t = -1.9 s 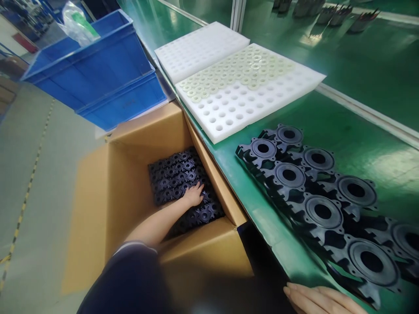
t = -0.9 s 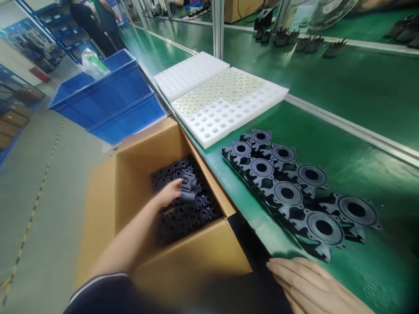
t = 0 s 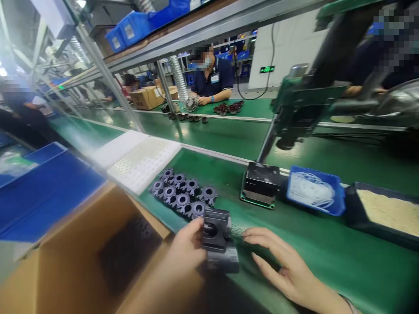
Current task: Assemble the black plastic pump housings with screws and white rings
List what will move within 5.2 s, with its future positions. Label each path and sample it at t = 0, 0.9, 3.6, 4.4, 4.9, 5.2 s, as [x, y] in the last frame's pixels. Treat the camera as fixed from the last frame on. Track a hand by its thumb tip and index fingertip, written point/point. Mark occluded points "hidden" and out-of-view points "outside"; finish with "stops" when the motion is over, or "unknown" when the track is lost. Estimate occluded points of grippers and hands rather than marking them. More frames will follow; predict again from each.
black plastic pump housing: [217, 223] [259, 231] hidden hidden [242, 214] [245, 214]
black plastic pump housing: [221, 254] [270, 256] hidden hidden [231, 232] [228, 232]
left hand: [219, 254]/[221, 225] [239, 250]/[229, 224] unknown
right hand: [257, 257]/[246, 243] [272, 237]/[266, 242] unknown

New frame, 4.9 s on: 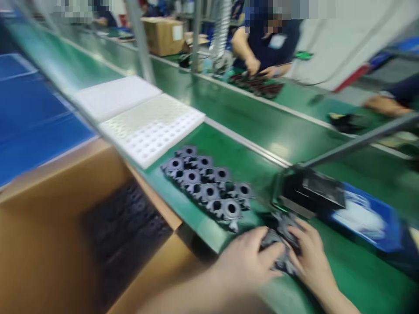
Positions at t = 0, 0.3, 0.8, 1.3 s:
black plastic pump housing: [285, 229] [292, 230] [293, 218] [283, 217]
black plastic pump housing: [275, 250] [271, 249] [277, 244] [271, 241]
left hand: [287, 278]/[283, 244] [270, 266]/[273, 249] [265, 251]/[278, 245] [263, 248]/[272, 243]
right hand: [284, 240]/[282, 228] [289, 243]/[289, 231] [299, 236]/[291, 225] [295, 229]/[279, 220]

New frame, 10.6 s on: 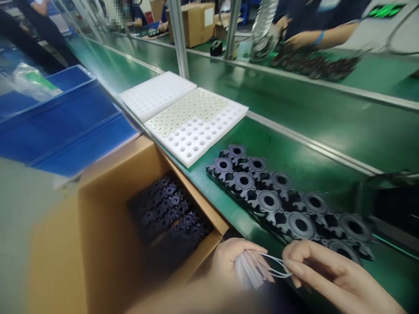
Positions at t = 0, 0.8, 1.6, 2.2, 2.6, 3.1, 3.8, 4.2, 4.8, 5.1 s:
bunch of white rings: [249, 269] [205, 217] [233, 230] [233, 222] [231, 196] [232, 179] [235, 180] [229, 170] [253, 196] [235, 186]
white ring: [278, 266] [274, 173] [241, 150] stops
white ring: hidden hidden hidden hidden hidden hidden hidden hidden [260, 188] [266, 172]
white ring: hidden [259, 233] [247, 230] [252, 211] [257, 189] hidden hidden hidden hidden hidden
left hand: [268, 268]/[270, 255] [216, 189]/[225, 199] [234, 222]/[238, 224] [245, 207]/[245, 214] [244, 183]/[254, 180] [229, 164]/[244, 162] [229, 168]/[246, 164] [229, 160]/[242, 157] [266, 192]/[267, 183] [244, 176]/[246, 175]
right hand: [291, 259]/[302, 281] [275, 163]/[276, 174] [244, 143]/[246, 148] [247, 145]/[248, 148] [255, 142]/[247, 134] [251, 150]/[239, 142] [262, 162]/[248, 155] [252, 163]/[240, 153] [274, 187]/[272, 192] [278, 162]/[282, 171]

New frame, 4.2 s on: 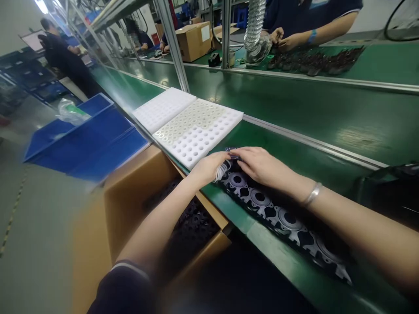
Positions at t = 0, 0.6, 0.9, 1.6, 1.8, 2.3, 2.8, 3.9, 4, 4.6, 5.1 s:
bunch of white rings: [222, 171] [238, 191] [223, 184] [247, 194] [250, 194] [251, 194] [253, 199] [270, 213] stops
white ring: hidden [248, 186] [257, 171] [251, 166] stops
white ring: hidden hidden hidden hidden hidden hidden [262, 189] [281, 177] [278, 177] [286, 180] [289, 181]
left hand: [221, 163]/[232, 159] [247, 187]/[250, 180] [230, 175]/[234, 174] [252, 183]/[255, 177] [249, 181]/[253, 177] [251, 182]/[254, 177] [259, 188]/[261, 194] [276, 198]/[283, 187] [277, 199]/[281, 187] [277, 200]/[283, 190] [278, 200]/[284, 191]
right hand: [239, 164]/[229, 155] [249, 182]/[253, 188] [262, 162]/[267, 169] [258, 167]/[246, 160] [259, 169]/[251, 158] [261, 183]/[251, 170] [265, 188]/[272, 194] [286, 174]/[281, 163] [289, 181]/[275, 169] [312, 196]/[294, 181] [303, 187]/[290, 178]

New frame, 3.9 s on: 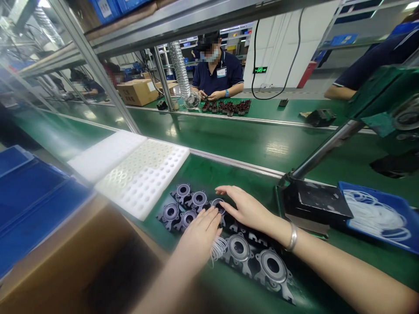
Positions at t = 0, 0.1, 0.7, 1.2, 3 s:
bunch of white rings: [218, 249] [218, 249] [220, 250] [220, 251] outside
white ring: [218, 207] [216, 208] [221, 210] [224, 210] [212, 216]
left hand: [219, 230]/[223, 216] [221, 230]/[222, 216] [221, 232]/[224, 218] [221, 232]/[225, 219] outside
right hand: [222, 203]/[216, 193] [224, 209]/[212, 201] [240, 220]/[226, 210] [233, 213]/[224, 207] [225, 245]/[216, 222]

